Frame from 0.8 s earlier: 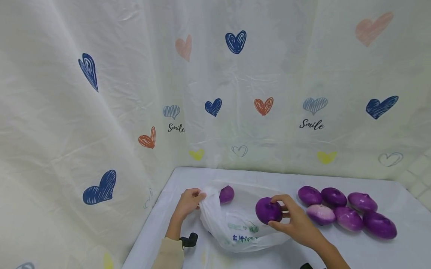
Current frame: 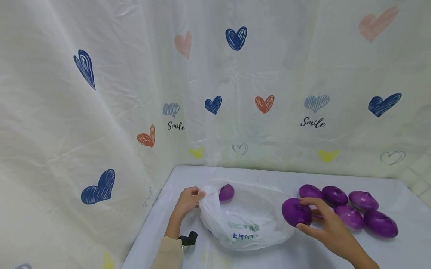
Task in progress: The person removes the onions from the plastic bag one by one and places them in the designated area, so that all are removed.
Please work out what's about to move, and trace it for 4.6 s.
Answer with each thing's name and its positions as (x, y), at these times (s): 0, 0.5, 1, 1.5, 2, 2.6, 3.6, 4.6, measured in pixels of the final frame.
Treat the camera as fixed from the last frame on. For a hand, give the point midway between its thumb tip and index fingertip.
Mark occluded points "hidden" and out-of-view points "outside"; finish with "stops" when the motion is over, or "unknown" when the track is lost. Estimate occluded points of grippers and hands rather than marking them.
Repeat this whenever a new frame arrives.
purple onion: (296, 212) (317, 216) (329, 226) (330, 231) (330, 234) (330, 236) stops
right hand: (305, 214) (326, 217) (337, 226) (340, 232) (340, 235) (341, 237) (340, 235) (306, 211)

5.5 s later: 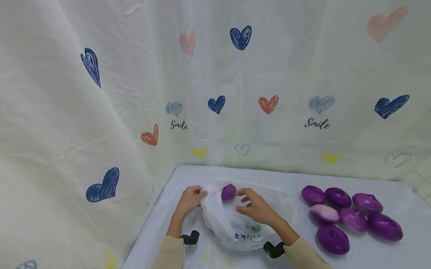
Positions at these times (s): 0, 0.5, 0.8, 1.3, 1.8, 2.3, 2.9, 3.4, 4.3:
purple onion: (228, 193) (229, 192) (228, 191) (230, 193) (240, 203) (282, 216) (359, 223) (378, 235) (370, 245)
right hand: (242, 202) (234, 193) (232, 191) (233, 194) (245, 205) (291, 217) (369, 220) (389, 234) (379, 245)

